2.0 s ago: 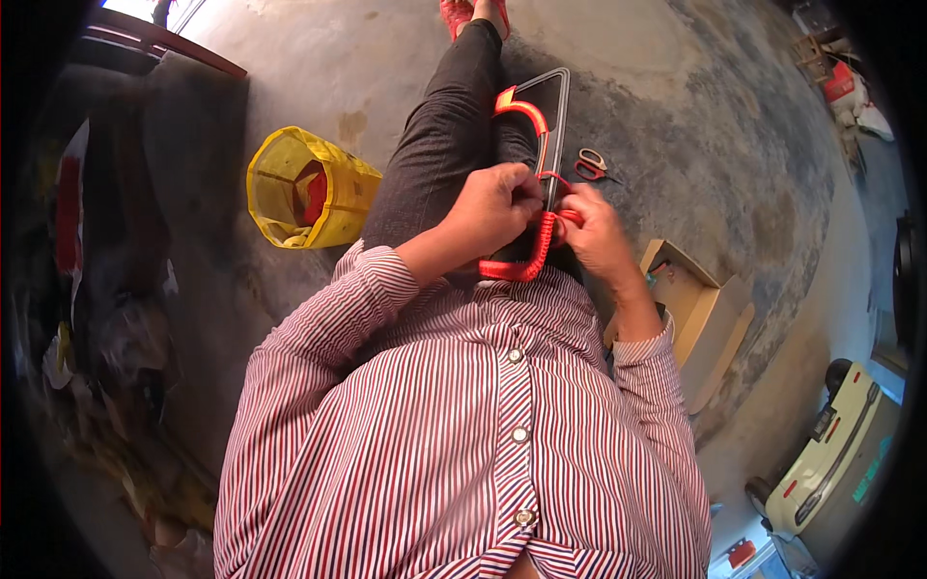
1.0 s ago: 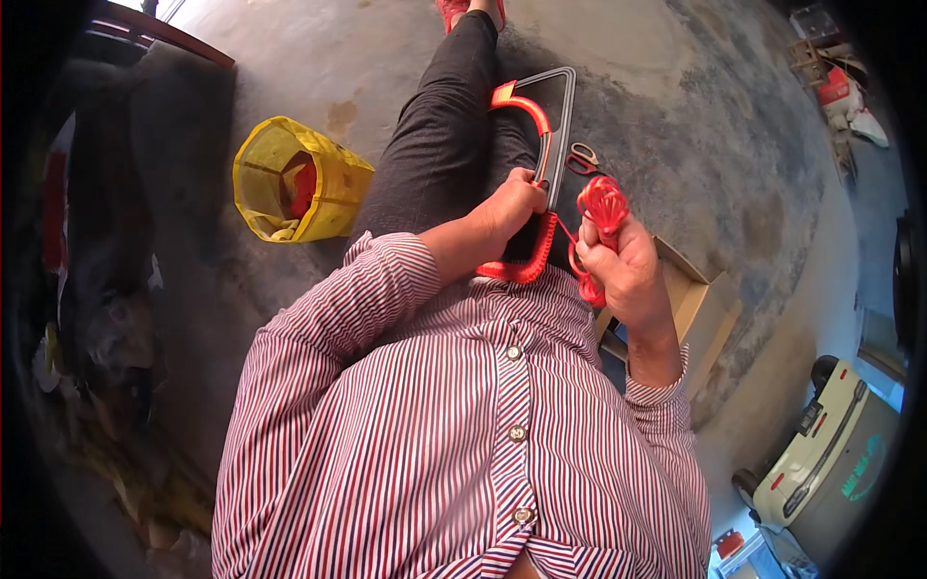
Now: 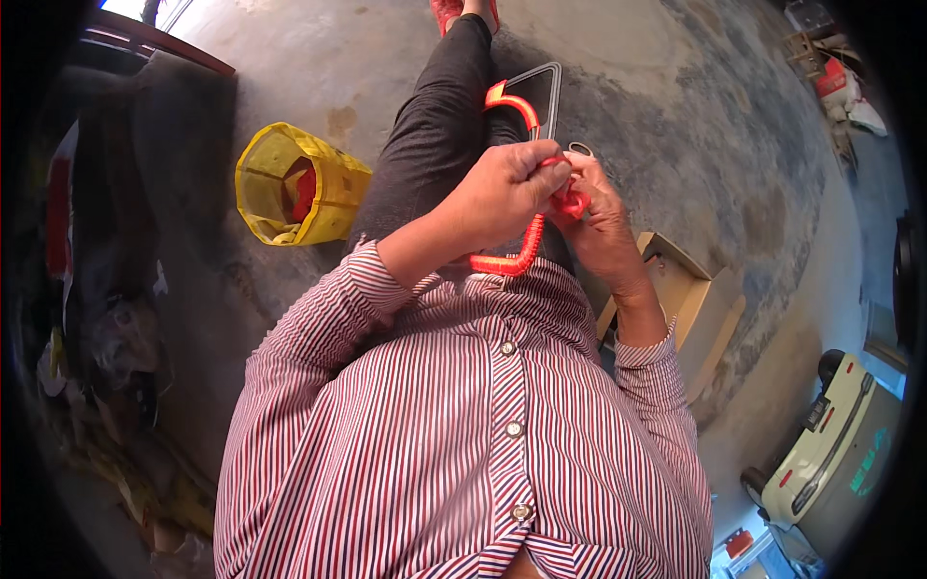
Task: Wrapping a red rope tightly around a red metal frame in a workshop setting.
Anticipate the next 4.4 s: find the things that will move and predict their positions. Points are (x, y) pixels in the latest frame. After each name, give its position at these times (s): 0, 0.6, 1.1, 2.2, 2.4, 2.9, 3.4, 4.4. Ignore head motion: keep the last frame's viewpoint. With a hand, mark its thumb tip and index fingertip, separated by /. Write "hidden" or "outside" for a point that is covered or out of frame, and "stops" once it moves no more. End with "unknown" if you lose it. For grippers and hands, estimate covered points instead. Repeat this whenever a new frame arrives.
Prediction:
red rope bundle: (566, 194) (833, 349) (600, 245) (680, 207) (755, 316) (762, 327) (526, 193) (678, 243)
left hand: (552, 164)/(548, 180) (533, 185)/(514, 162) (602, 239)/(616, 235) (521, 190)/(525, 175) (530, 200)/(536, 188) (542, 197)/(553, 170) (523, 168)/(513, 184) (560, 201)/(559, 173)
right hand: (550, 201)/(552, 174) (838, 347)/(827, 355) (624, 253)/(579, 236) (737, 203)/(730, 216) (873, 332)/(850, 308) (856, 346)/(850, 313) (550, 204)/(549, 183) (709, 224)/(688, 260)

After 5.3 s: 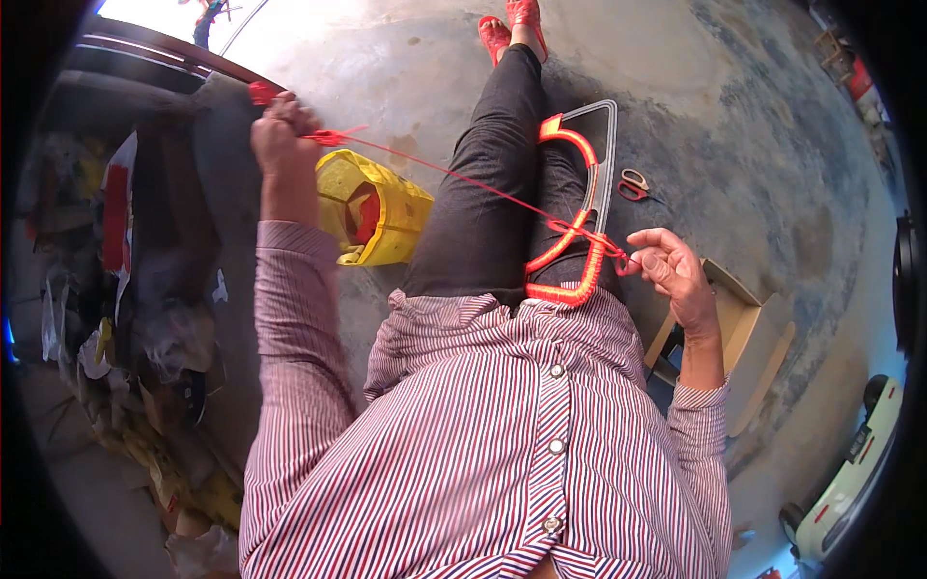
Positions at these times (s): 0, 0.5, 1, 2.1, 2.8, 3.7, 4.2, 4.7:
red rope bundle: (297, 122) (183, 209) (191, 222) (831, 323) (619, 209) (796, 331) (615, 257) (614, 227)
left hand: (283, 93)/(289, 94) (174, 193)/(179, 191) (201, 201)/(202, 205) (558, 193)/(560, 154) (597, 227)/(602, 212) (589, 221)/(590, 185) (580, 232)/(563, 239) (611, 202)/(613, 212)
right hand: (646, 251)/(636, 244) (717, 226)/(718, 214) (682, 224)/(679, 211) (867, 322)/(862, 335) (614, 213)/(610, 203) unknown

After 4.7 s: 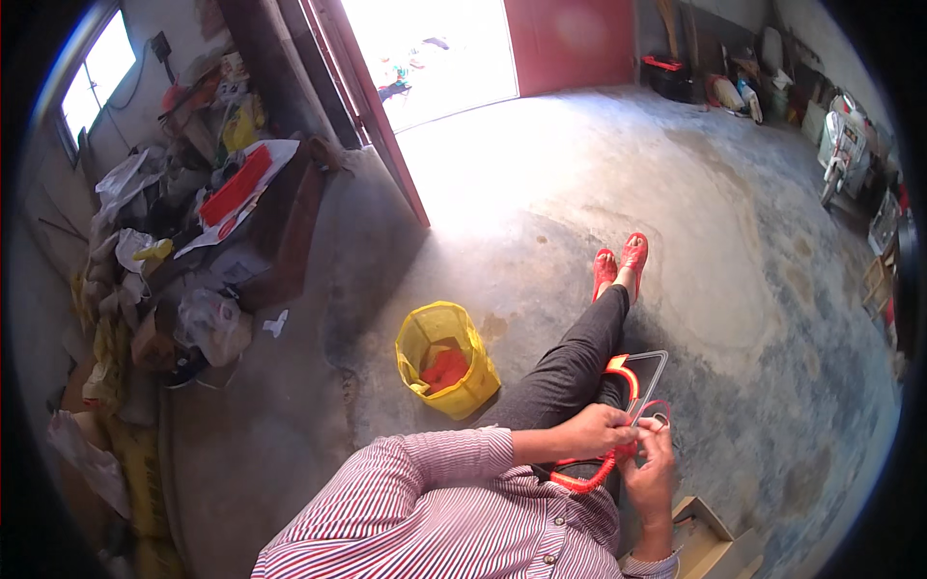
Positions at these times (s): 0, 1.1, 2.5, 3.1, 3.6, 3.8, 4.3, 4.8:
red rope bundle: (629, 446) (698, 447) (679, 442) (649, 469) (605, 444) (634, 452) hidden (646, 444)
left hand: (633, 428)/(632, 436) (624, 415)/(616, 426) (614, 438)/(618, 437) (640, 456)/(647, 453) (587, 446)/(599, 443) (606, 439)/(612, 432) (617, 443)/(623, 434) (615, 446)/(622, 438)
right hand: (628, 452)/(636, 438) (691, 449)/(687, 446) (663, 444)/(660, 457) (658, 457)/(630, 470) (606, 458)/(603, 446) (627, 456)/(628, 453) unknown

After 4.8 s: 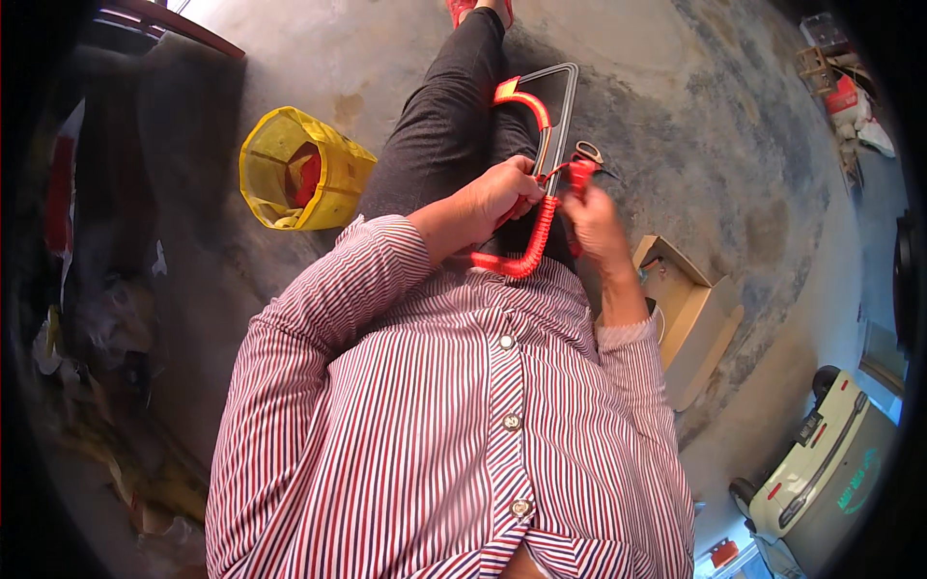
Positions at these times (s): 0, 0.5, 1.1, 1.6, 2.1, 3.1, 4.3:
red rope bundle: (579, 185) (803, 304) (645, 189) (645, 214) (528, 180) (567, 176) (692, 234)
left hand: (538, 197)/(544, 183) (540, 197)/(545, 184) (544, 193)/(542, 189) (554, 177)/(566, 150) (524, 166)/(515, 180) (541, 135)/(538, 157) (542, 181)/(540, 187)
right hand: (568, 193)/(562, 189) (819, 274)/(810, 268) (615, 184)/(609, 179) (652, 235)/(631, 204) (552, 196)/(553, 183) (580, 184)/(570, 199) (678, 221)/(676, 229)

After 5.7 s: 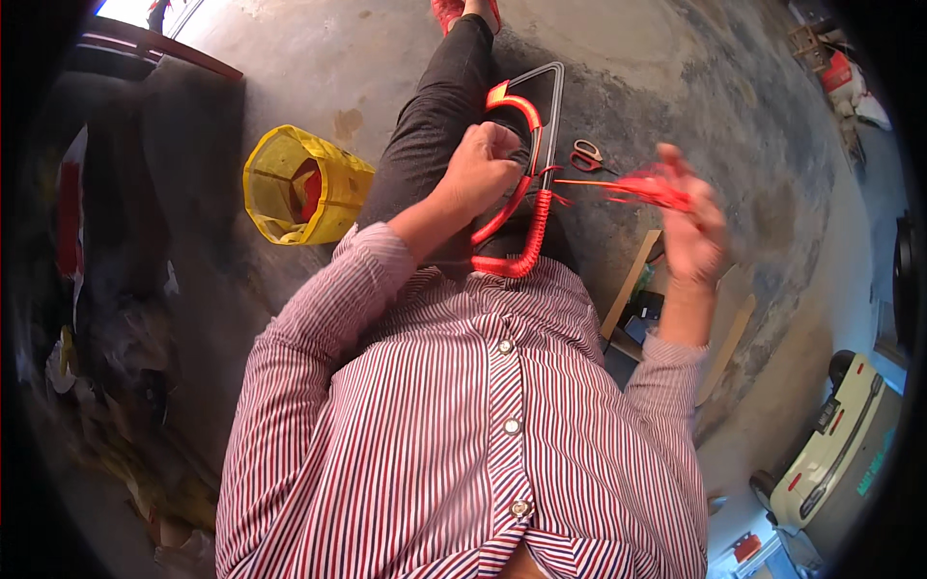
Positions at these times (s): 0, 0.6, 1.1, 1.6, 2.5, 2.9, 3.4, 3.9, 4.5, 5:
red rope bundle: (655, 190) (724, 274) (688, 189) (801, 319) (571, 165) (854, 333) (615, 178) (658, 175) (628, 201) (579, 166)
left hand: (514, 173)/(515, 158) (533, 198)/(542, 184) (534, 198)/(542, 184) (542, 191)/(543, 154) (573, 152)/(563, 172) (545, 136)/(532, 151) (542, 151)/(533, 162) (518, 174)/(517, 150) (541, 183)/(534, 189) (559, 151)/(583, 153)
right hand: (696, 197)/(690, 208) (735, 260)/(740, 254) (705, 168)/(707, 145) unknown

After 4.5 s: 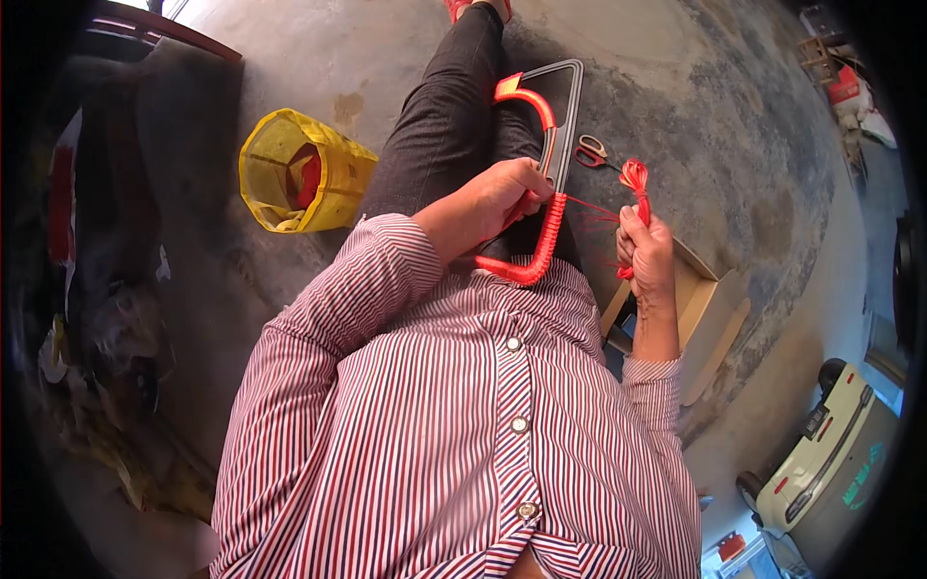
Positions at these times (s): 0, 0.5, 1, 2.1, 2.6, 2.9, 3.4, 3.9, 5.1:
red rope bundle: (636, 203) (593, 167) (543, 191) (624, 210) (733, 238) (766, 263) (590, 237) (547, 191) (803, 234)
left hand: (549, 180)/(541, 186) (577, 151)/(600, 155) (525, 202)/(519, 188) (542, 189)/(550, 178) (542, 189)/(545, 182) (554, 186)/(563, 141) (505, 174)/(495, 174) (552, 147)/(548, 170) (554, 165)/(548, 175)
right hand: (623, 206)/(625, 225) (610, 192)/(577, 204) (542, 213)/(532, 202) (624, 197)/(617, 191) (782, 207)/(776, 190) (823, 264)/(814, 235) (606, 236)/(593, 220) (562, 193)/(570, 173) (809, 212)/(799, 205)

